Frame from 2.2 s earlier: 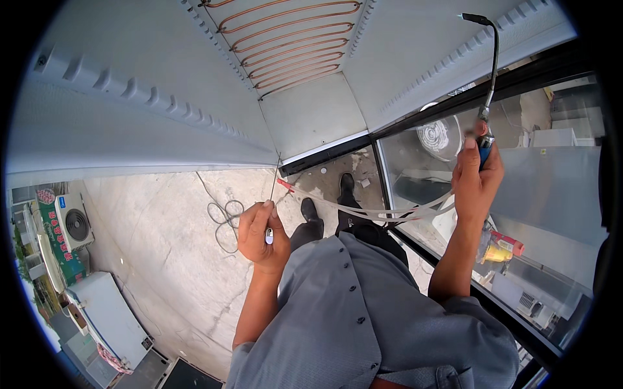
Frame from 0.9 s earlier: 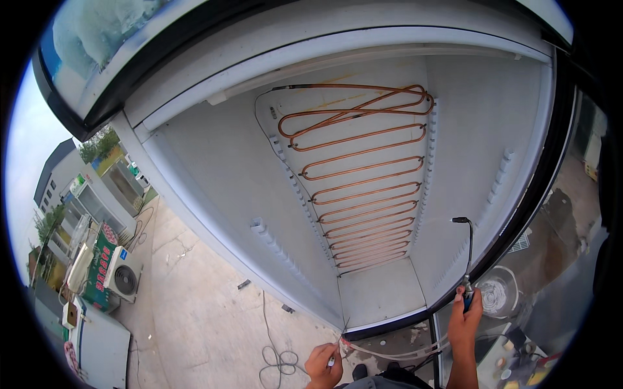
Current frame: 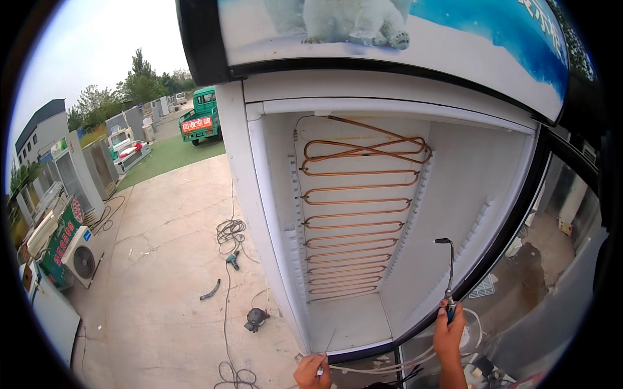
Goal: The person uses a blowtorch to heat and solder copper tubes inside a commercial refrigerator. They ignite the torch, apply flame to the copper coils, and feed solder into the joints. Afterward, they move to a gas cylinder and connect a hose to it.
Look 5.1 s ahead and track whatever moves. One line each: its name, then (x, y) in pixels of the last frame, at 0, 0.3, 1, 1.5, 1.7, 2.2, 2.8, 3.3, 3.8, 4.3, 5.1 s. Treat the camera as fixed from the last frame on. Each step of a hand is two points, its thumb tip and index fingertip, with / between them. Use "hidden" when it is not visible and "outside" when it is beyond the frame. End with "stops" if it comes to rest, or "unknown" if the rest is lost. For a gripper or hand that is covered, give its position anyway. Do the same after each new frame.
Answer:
brazing torch with blue handle: (449, 293) (456, 292) (467, 298) (461, 311) (459, 318) (460, 311) (465, 312) (464, 313) (460, 318) (436, 340) outside
thin brazing rod and lighter: (321, 366) (324, 366) (321, 366) (320, 374) (319, 381) (324, 382) (331, 379) (330, 379) (326, 382) outside outside
left hand: (325, 361)/(324, 357) (328, 361)/(326, 357) (325, 362)/(322, 358) (326, 370)/(324, 364) (324, 376)/(323, 371) (328, 379)/(326, 373) (334, 377)/(331, 372) (332, 378)/(330, 371) (328, 379)/(328, 372) (340, 388)/(342, 377) outside
right hand: (443, 310)/(442, 307) (449, 310)/(448, 307) (455, 317)/(458, 312) (450, 328)/(453, 325) (448, 336)/(454, 331) (452, 331)/(453, 329) (454, 329)/(460, 325) (453, 330)/(459, 327) (450, 336)/(454, 332) (427, 353)/(431, 350) outside

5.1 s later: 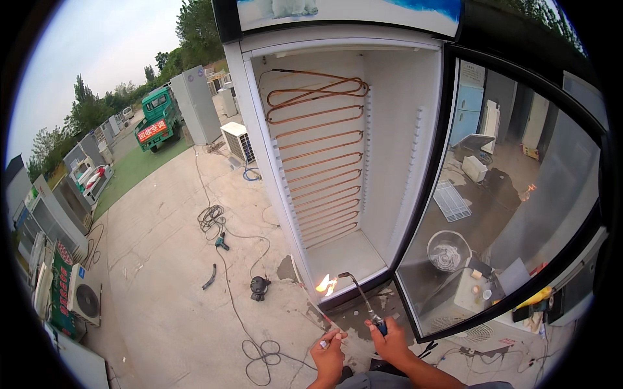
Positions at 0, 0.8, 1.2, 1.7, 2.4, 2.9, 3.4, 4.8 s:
brazing torch with blue handle: (371, 310) (315, 341) (298, 357) (284, 351) (130, 285) (111, 209) hidden (248, 196)
thin brazing rod and lighter: (324, 341) (308, 359) (300, 380) (276, 377) (158, 282) (123, 232) hidden (257, 159)
left hand: (338, 334)/(339, 331) (318, 349)/(325, 352) (312, 369)/(315, 367) (283, 370)/(283, 360) (164, 307)/(163, 303) (127, 226)/(129, 226) (117, 137)/(119, 135) (234, 190)/(233, 192)
right hand: (371, 327)/(378, 328) (339, 355)/(343, 347) (332, 372)/(334, 361) (301, 367)/(305, 359) (138, 296)/(142, 289) (133, 235)/(137, 230) (178, 188)/(181, 189) (255, 161)/(258, 163)

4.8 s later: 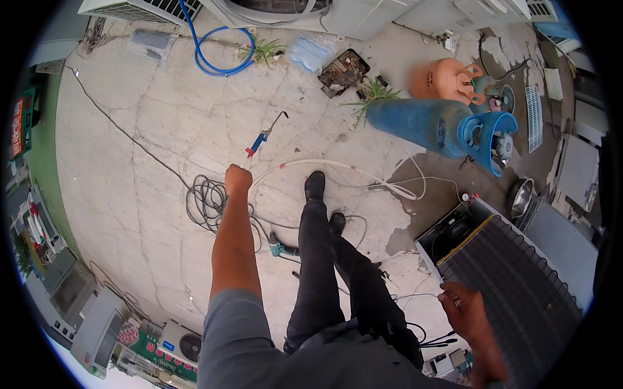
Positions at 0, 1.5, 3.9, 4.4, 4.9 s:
brazing torch with blue handle: (264, 135) (261, 114) stops
left hand: (243, 171)/(239, 172) (475, 172)/(481, 139) (472, 117)/(470, 87) (298, 221)/(306, 214) (351, 349)/(356, 333)
right hand: (441, 298)/(444, 289) (499, 109)/(500, 102) (350, 333)/(340, 336) (285, 325)/(277, 321) (314, 334)/(310, 329)

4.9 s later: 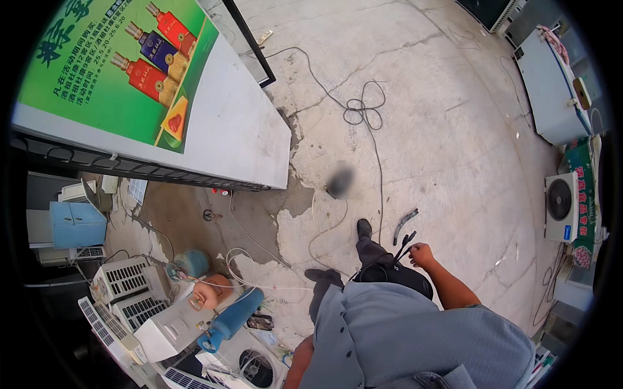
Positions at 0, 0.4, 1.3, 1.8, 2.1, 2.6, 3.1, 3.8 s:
black-framed glass refrigerator door: (238, 39) (238, 39) (238, 39) (238, 39) (238, 39) (179, 22) (132, 78) (144, 86)
left hand: (321, 344)/(317, 334) (325, 287)/(323, 280) (353, 248)/(353, 244) (312, 214)/(310, 206) (163, 218)/(162, 234) (116, 209)/(128, 231) (113, 210)/(120, 228) (138, 190)/(142, 219)
right hand: (409, 249)/(409, 251) (438, 254)/(436, 257) (444, 201)/(442, 202) (407, 32)/(408, 37) outside outside (199, 15)/(185, 10) (197, 2)/outside

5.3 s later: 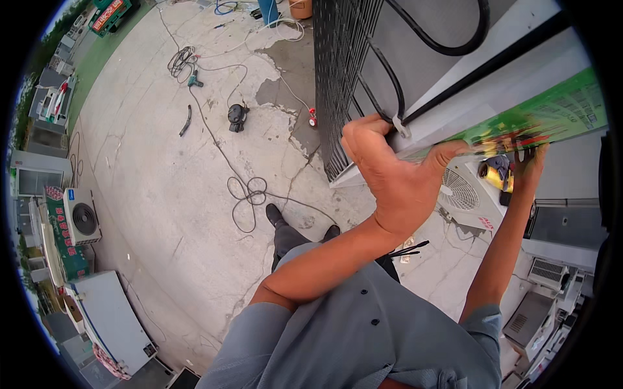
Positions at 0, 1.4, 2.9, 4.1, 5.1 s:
tall commercial display refrigerator: (438, 88) (442, 118) (418, 115) (402, 180) (402, 180)
left hand: (459, 144)/(387, 126) outside outside (219, 173)/(216, 170) (184, 150)/(187, 147)
right hand: (546, 144)/(538, 134) (410, 181)/(476, 181) (482, 204)/(511, 191) (306, 208)/(318, 205) (224, 115)/(223, 120)

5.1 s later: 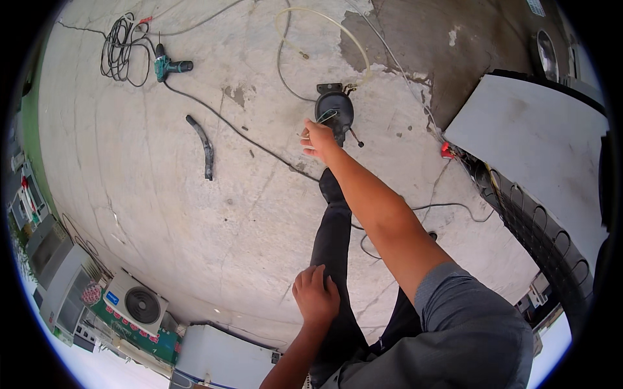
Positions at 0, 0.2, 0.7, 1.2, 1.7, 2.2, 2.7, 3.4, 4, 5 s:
small black compressor pump: (334, 110) (331, 113) (399, 206) (454, 252) (474, 233) (483, 218) (486, 208) stops
translucent hose with brass fitting: (326, 17) (326, 17) (508, 261) (484, 278) (489, 295) (490, 282) (479, 256) (469, 224) (443, 251) (444, 273)
left hand: (329, 280)/(323, 267) (332, 279)/(327, 269) (356, 223)/(354, 213) (446, 270)/(453, 258) (441, 269)/(445, 261) (452, 250)/(457, 245) (471, 232)/(473, 226) (478, 271)/(481, 260) (468, 248)/(467, 237) (485, 264)/(482, 252)
right hand: (305, 121)/(303, 131) (328, 128)/(322, 143) (406, 241)/(407, 243) (456, 274)/(455, 274) (482, 250)/(480, 251) (495, 236)/(493, 239) (497, 229)/(496, 232) (486, 225)/(489, 226) (461, 223)/(463, 219) (464, 188)/(465, 184)

